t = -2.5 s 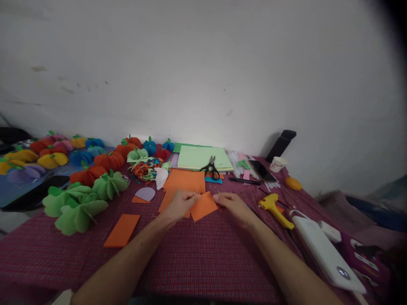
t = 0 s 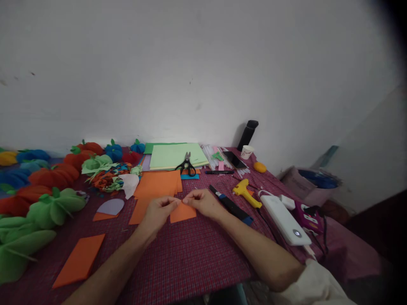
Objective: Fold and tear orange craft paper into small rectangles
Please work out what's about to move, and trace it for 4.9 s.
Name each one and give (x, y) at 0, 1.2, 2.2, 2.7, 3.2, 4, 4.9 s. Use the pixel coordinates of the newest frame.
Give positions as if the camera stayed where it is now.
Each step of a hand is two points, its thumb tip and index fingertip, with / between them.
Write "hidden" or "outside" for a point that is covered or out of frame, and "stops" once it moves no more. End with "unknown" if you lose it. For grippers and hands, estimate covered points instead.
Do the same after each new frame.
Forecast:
small folded orange paper: (182, 212) (181, 220) (183, 221) (179, 224) (181, 225) (188, 214) (182, 223)
left hand: (180, 201)/(182, 203) (180, 207)/(179, 217) (177, 203)/(179, 209) (178, 212)/(178, 217) (179, 212)/(180, 217) (176, 209)/(178, 215) (182, 210)/(179, 219)
right hand: (184, 200)/(184, 203) (184, 206)/(185, 211) (186, 205)/(189, 210) (188, 205)/(190, 210) (181, 209)/(183, 213) (190, 199)/(192, 203) (184, 208)/(185, 212)

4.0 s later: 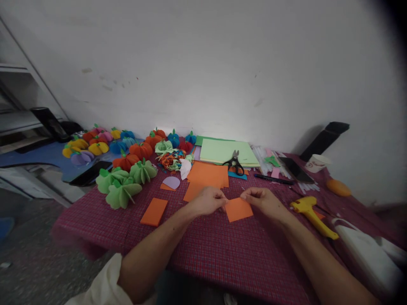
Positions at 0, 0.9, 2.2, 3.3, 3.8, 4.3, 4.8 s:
small folded orange paper: (238, 209) (232, 216) (233, 214) (230, 192) (232, 188) (230, 195) (231, 210)
left hand: (227, 201)/(226, 207) (235, 204)/(229, 211) (231, 201)/(227, 210) (229, 188)/(230, 192) (232, 191)/(232, 195) (229, 187)/(230, 192) (231, 198)/(233, 202)
right hand: (243, 196)/(243, 201) (236, 202)/(235, 207) (238, 199)/(237, 203) (240, 196)/(240, 202) (241, 194)/(240, 200) (238, 201)/(237, 206) (236, 200)/(237, 204)

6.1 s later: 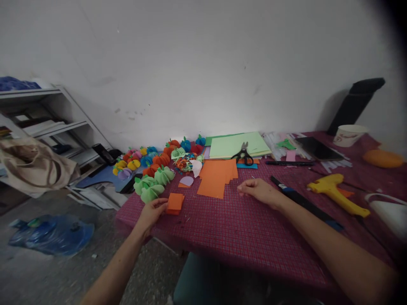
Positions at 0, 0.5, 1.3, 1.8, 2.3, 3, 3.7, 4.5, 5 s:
large orange paper sheet: (213, 183) (213, 183) (213, 183) (213, 183) (213, 183) (213, 183) (213, 183) (215, 181) (212, 194)
left hand: (171, 203)/(170, 200) (167, 206)/(167, 203) (177, 206)/(174, 204) (170, 202)/(171, 208) (174, 198)/(176, 189) (190, 212)/(186, 192) (189, 216)/(185, 195) (175, 208)/(180, 201) (201, 194)/(207, 191)
right hand: (239, 188)/(241, 195) (238, 190)/(240, 197) (238, 191)/(240, 198) (238, 191)/(240, 198) (238, 191)/(240, 198) (238, 190)/(239, 197) (220, 201)/(219, 196) (220, 196)/(220, 197) (228, 219)/(222, 213)

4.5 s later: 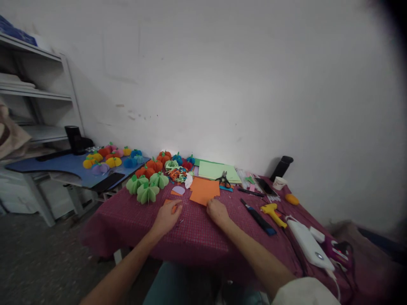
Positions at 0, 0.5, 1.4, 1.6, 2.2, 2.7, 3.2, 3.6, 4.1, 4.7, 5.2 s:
large orange paper sheet: (203, 194) (204, 202) (222, 195) (222, 198) (222, 205) stops
left hand: (182, 205)/(183, 201) (203, 197)/(205, 197) (221, 192)/(223, 193) (219, 194)/(221, 195) (217, 193)/(219, 193) (217, 194)/(219, 193) (219, 195)/(221, 194) (216, 196)/(218, 197) (214, 197)/(217, 198) (212, 198)/(217, 200) (213, 195)/(217, 196)
right hand: (211, 204)/(209, 205) (221, 218)/(216, 215) (232, 195)/(226, 193) (232, 196)/(227, 195) (231, 198)/(227, 195) (231, 198)/(226, 194) (232, 199)/(228, 196) (232, 199)/(228, 199) (232, 201)/(228, 201) (234, 199)/(229, 201) (230, 200)/(228, 195)

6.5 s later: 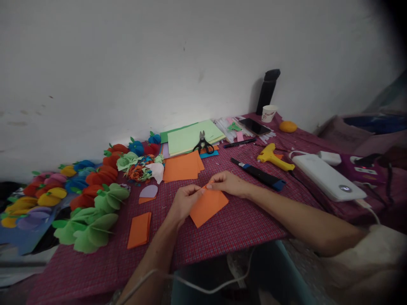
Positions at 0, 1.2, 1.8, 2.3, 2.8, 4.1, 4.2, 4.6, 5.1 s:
large orange paper sheet: (208, 206) (212, 192) (207, 185) (205, 182) (203, 187) (209, 205) (209, 206) (200, 196) (200, 187)
left hand: (206, 190)/(205, 196) (193, 184)/(198, 190) (190, 180)/(198, 185) (185, 179)/(185, 178) (184, 177)/(191, 177) (205, 189)/(205, 196) (205, 189)/(204, 197) (196, 183)/(195, 192) (193, 180)/(198, 182)
right hand: (208, 187)/(207, 191) (214, 175)/(215, 178) (214, 171)/(213, 176) (215, 169)/(214, 173) (212, 173)/(210, 177) (208, 182)/(215, 191) (207, 181)/(214, 190) (209, 181)/(215, 189) (211, 176)/(216, 184)

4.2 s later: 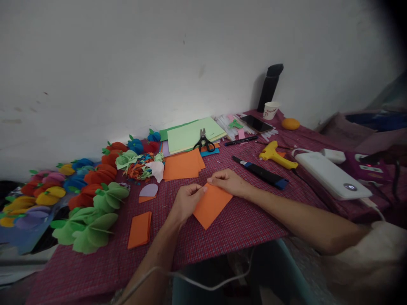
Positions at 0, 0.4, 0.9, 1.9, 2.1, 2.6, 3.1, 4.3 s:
large orange paper sheet: (211, 205) (201, 196) (201, 186) (224, 195) (231, 204) (230, 202) (226, 204) (213, 197)
left hand: (206, 188)/(206, 196) (197, 182)/(196, 191) (194, 179)/(199, 181) (213, 200)/(214, 214) (218, 208)/(218, 224) (219, 208)/(217, 222) (217, 196)/(203, 207) (200, 184)/(204, 192)
right hand: (209, 180)/(216, 189) (211, 181)/(216, 188) (213, 175)/(217, 183) (221, 170)/(215, 171) (220, 188)/(218, 195) (217, 187)/(220, 193) (215, 188)/(214, 194) (220, 180)/(224, 185)

